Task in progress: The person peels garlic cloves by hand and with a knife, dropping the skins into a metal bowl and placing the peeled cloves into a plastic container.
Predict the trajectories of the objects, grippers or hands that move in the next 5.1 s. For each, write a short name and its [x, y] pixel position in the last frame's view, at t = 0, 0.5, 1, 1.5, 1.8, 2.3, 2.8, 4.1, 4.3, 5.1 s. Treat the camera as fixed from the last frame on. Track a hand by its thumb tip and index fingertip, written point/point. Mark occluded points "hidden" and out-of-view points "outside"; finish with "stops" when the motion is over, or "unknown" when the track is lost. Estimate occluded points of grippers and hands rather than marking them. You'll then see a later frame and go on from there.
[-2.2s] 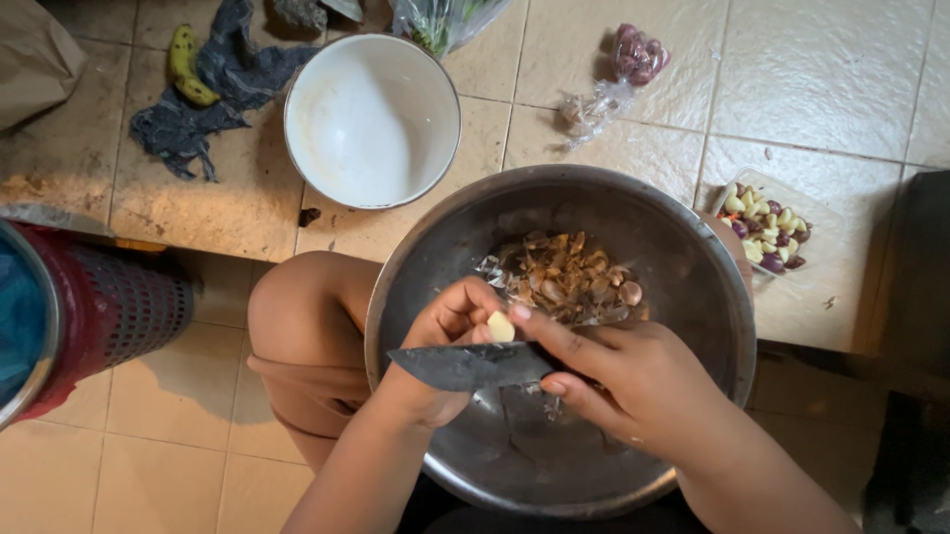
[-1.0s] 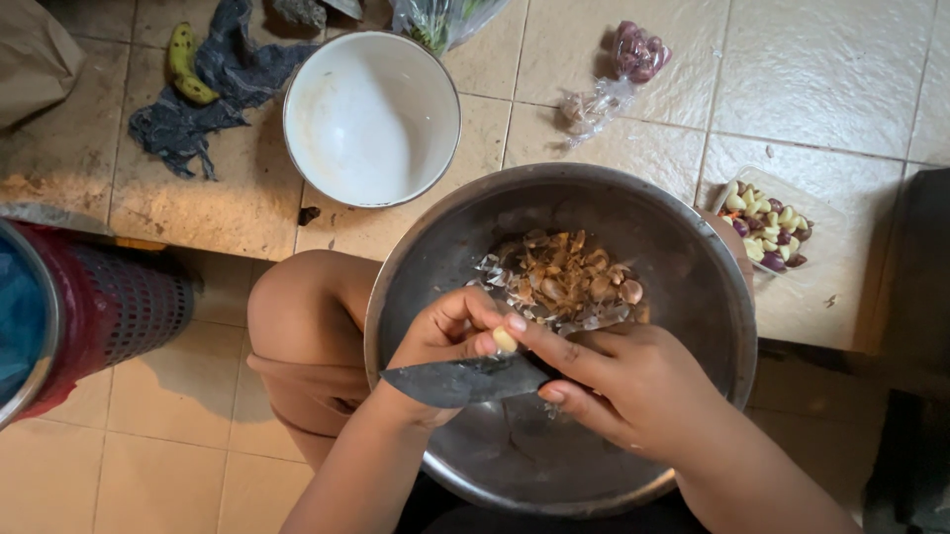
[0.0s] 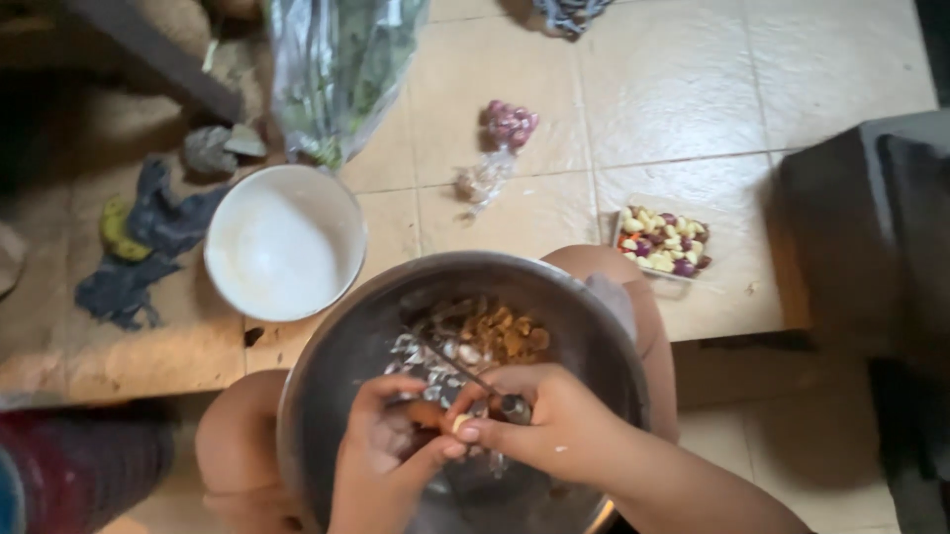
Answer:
dark-bladed kitchen knife: [482, 386] [669, 260] [645, 185] [449, 170] [449, 173] [540, 95] [377, 237] [383, 337] [392, 325] [369, 360]
large metal bowl: [463, 415] [450, 384] [434, 377] [447, 358] [451, 357] [456, 359] [453, 407] [443, 433] stops
pale peeled garlic clove: [463, 426] [617, 335] hidden hidden hidden hidden hidden hidden hidden hidden
small garlic clove: hidden hidden hidden hidden hidden hidden [401, 341] [376, 407] [388, 393] hidden
left hand: [454, 441]/[415, 384] [348, 367]/[296, 327] [330, 364]/[285, 347] [329, 363]/[284, 348] [337, 363]/[293, 349] [326, 347]/[267, 322] [310, 400]/[277, 400] [376, 407]/[349, 421] [362, 395]/[364, 392] [427, 423]/[393, 422]
right hand: [462, 432]/[456, 422] [642, 326]/[614, 318] [649, 218]/[665, 190] [475, 179]/[468, 167] [473, 201]/[470, 167] [526, 126]/[526, 78] [391, 312]/[398, 305] [404, 402]/[379, 391] [404, 389]/[390, 371] [401, 389]/[395, 372]

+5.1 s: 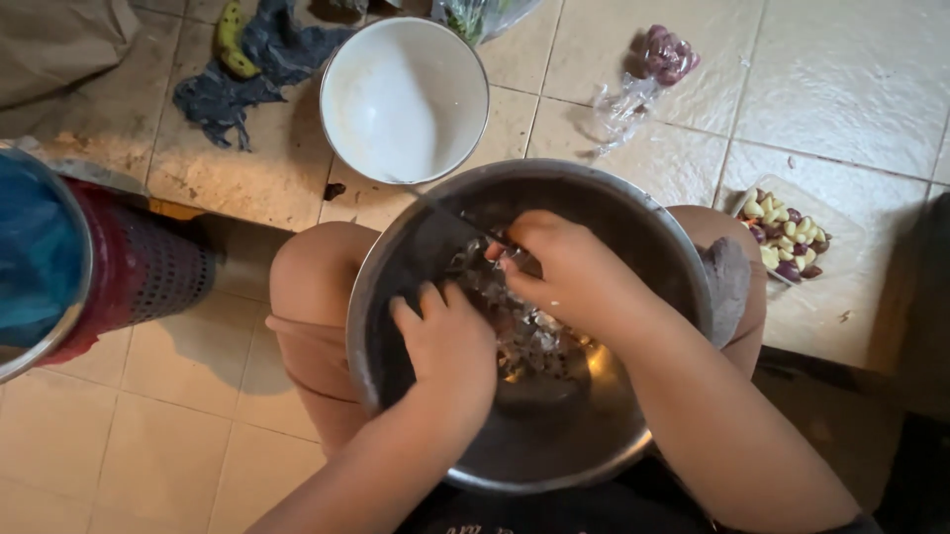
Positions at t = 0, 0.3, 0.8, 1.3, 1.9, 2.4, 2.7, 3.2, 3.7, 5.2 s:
dark-bladed kitchen knife: [478, 231] [514, 170] [530, 157] [507, 256] [508, 197] [514, 195] [510, 193] [519, 191] [501, 202] [491, 234]
left hand: [493, 319]/[459, 308] [523, 385]/[524, 380] [513, 404]/[514, 391] [489, 374]/[500, 363] [450, 323]/[453, 317] [501, 365]/[498, 340] [481, 336]/[480, 325] [477, 389]/[461, 367] [506, 364]/[493, 341] [495, 339]/[492, 300]
right hand: [504, 269]/[499, 252] [525, 232]/[518, 230] [537, 222]/[527, 218] [527, 289]/[540, 281] [523, 246]/[548, 242] [530, 243]/[550, 239] [529, 243]/[549, 237] [534, 240]/[541, 231] [526, 253]/[538, 243] [511, 277]/[551, 278]

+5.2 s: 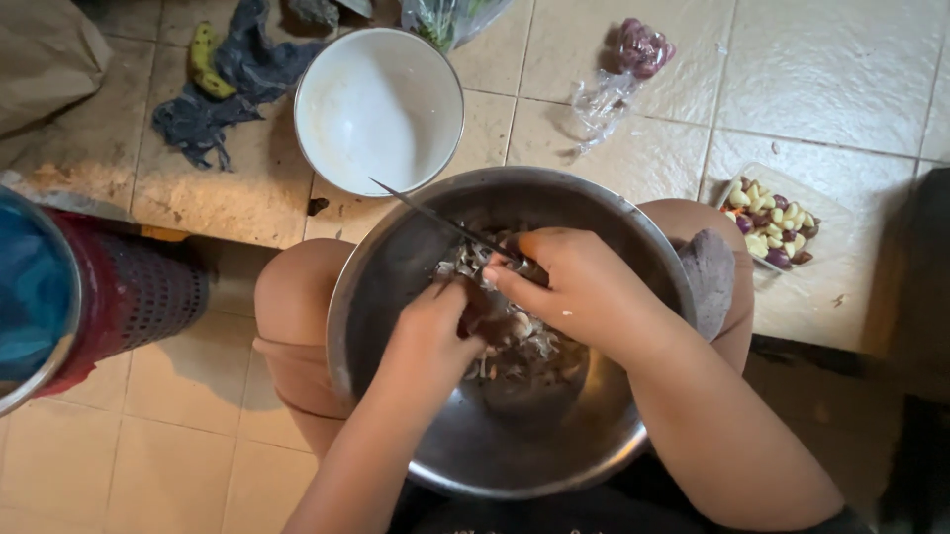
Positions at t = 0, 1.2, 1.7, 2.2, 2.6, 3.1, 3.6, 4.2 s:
dark-bladed kitchen knife: [468, 234] [496, 297] [480, 312] [485, 317] [482, 314] [490, 314] [464, 307] [484, 287]
small garlic clove: hidden hidden [487, 289] [491, 291] [507, 293] [490, 292] [483, 289] hidden
left hand: [480, 339]/[475, 300] [456, 294]/[465, 271] [475, 288]/[481, 286] [478, 288]/[478, 288] [502, 302]/[496, 294] [484, 292]/[477, 291] [484, 302]/[479, 292] [496, 306]/[497, 297]
right hand: [489, 277]/[531, 276] [520, 316]/[526, 291] [501, 331]/[524, 281] [504, 336]/[528, 289] [496, 331]/[532, 299] [506, 337]/[534, 301] [492, 329]/[491, 280] [510, 319]/[507, 273]

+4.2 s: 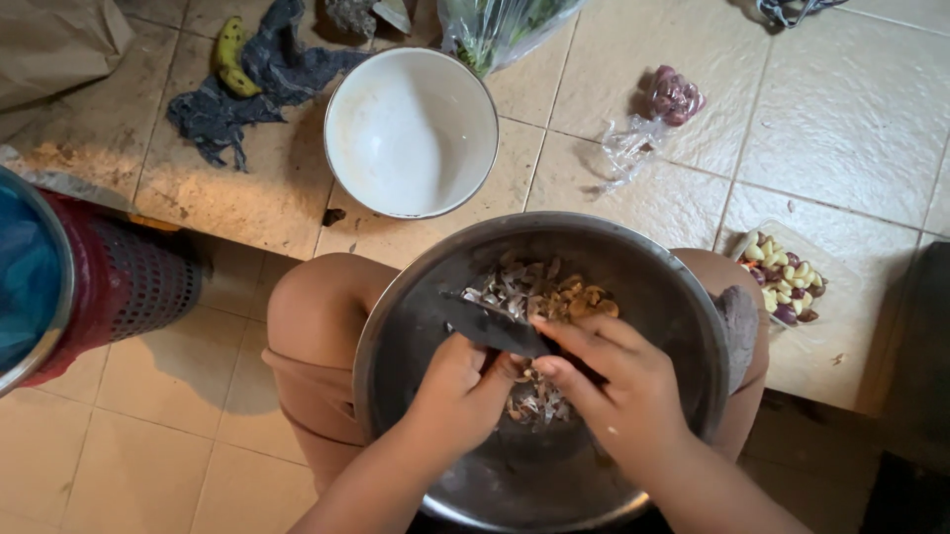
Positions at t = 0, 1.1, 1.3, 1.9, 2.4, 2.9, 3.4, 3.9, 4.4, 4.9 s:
dark-bladed kitchen knife: [517, 337] [560, 298] [549, 318] [540, 341] [571, 377] [558, 356] [578, 320] [518, 363] [507, 344] [569, 297]
small garlic clove: hidden [533, 333] [531, 335] [526, 320] [507, 314] [511, 315] [516, 313] [515, 314] [501, 312] [501, 320]
left hand: [521, 353]/[523, 343] [518, 336]/[532, 320] [532, 347]/[536, 321] [518, 344]/[519, 330] [505, 328]/[500, 307] [504, 336]/[506, 307] [510, 329]/[512, 309] [516, 332]/[508, 306] [506, 343]/[496, 308] [499, 338]/[497, 318]
right hand: [541, 372]/[541, 325] [591, 329]/[555, 318] [585, 341]/[551, 345] [562, 362]/[537, 320] [588, 378]/[564, 329] [561, 365]/[554, 322] [563, 345]/[566, 334] [544, 381]/[550, 292] [545, 370]/[519, 313] [591, 338]/[582, 269]

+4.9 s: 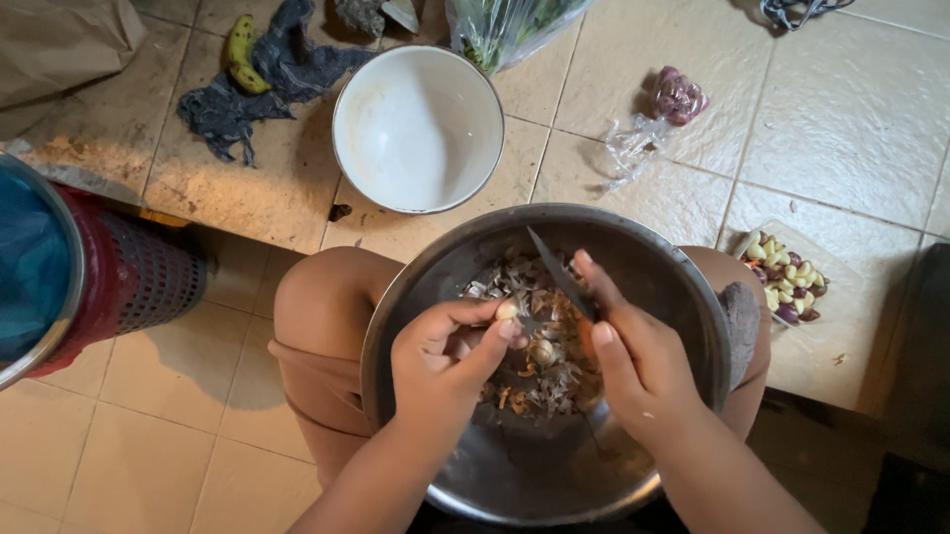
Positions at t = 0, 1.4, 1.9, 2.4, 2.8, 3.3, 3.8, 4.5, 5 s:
dark-bladed kitchen knife: [573, 289] [601, 302] [547, 335] [520, 333] [508, 331] [512, 329] [513, 323] [600, 301] [531, 339]
small garlic clove: [506, 311] [549, 340] [509, 298] [504, 304] [505, 304] [506, 298] [512, 293] [514, 304] [526, 313]
left hand: [504, 329]/[502, 309] [543, 361]/[539, 342] [496, 306]/[515, 289] [484, 302]/[501, 308] [484, 308]/[499, 299] [481, 311]/[498, 294] [498, 319]/[506, 292] [497, 311]/[524, 289] [506, 324]/[514, 309]
right hand: [594, 330]/[587, 263] [559, 348]/[555, 325] [561, 354]/[560, 283] [543, 358]/[541, 288] [538, 358]/[522, 294] [543, 352]/[525, 297] [545, 346]/[529, 295] [592, 329]/[568, 298] [547, 357]/[544, 280]

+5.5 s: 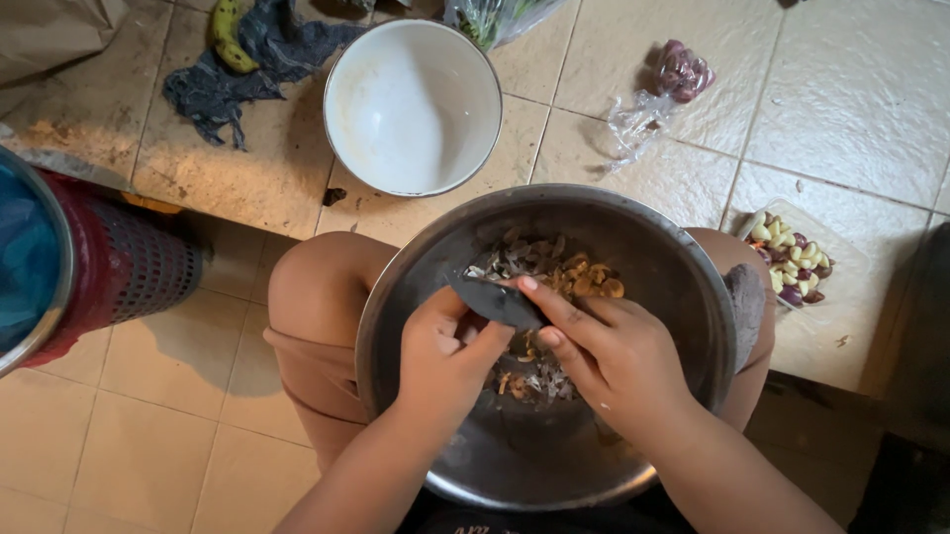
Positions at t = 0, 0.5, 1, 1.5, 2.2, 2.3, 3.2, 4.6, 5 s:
dark-bladed kitchen knife: [514, 309] [514, 314] [538, 305] [515, 317] [515, 314] [513, 313] [510, 317] [569, 314] [557, 330]
small garlic clove: [508, 285] [511, 288] [509, 306] [508, 293] hidden hidden [521, 289] [531, 321] [520, 323]
left hand: [508, 319]/[512, 292] [512, 321]/[507, 291] [509, 320]/[502, 300] [511, 325]/[506, 303] [506, 328]/[504, 304] [508, 325]/[504, 310] [508, 332]/[501, 305] [531, 337]/[528, 316] [521, 340]/[517, 318]
right hand: [543, 333]/[529, 277] [542, 337]/[531, 276] [564, 329]/[558, 261] [542, 338]/[530, 276] [542, 339]/[533, 275] [545, 333]/[534, 274] [538, 343]/[528, 287] [573, 322]/[549, 291] [585, 343]/[560, 282]

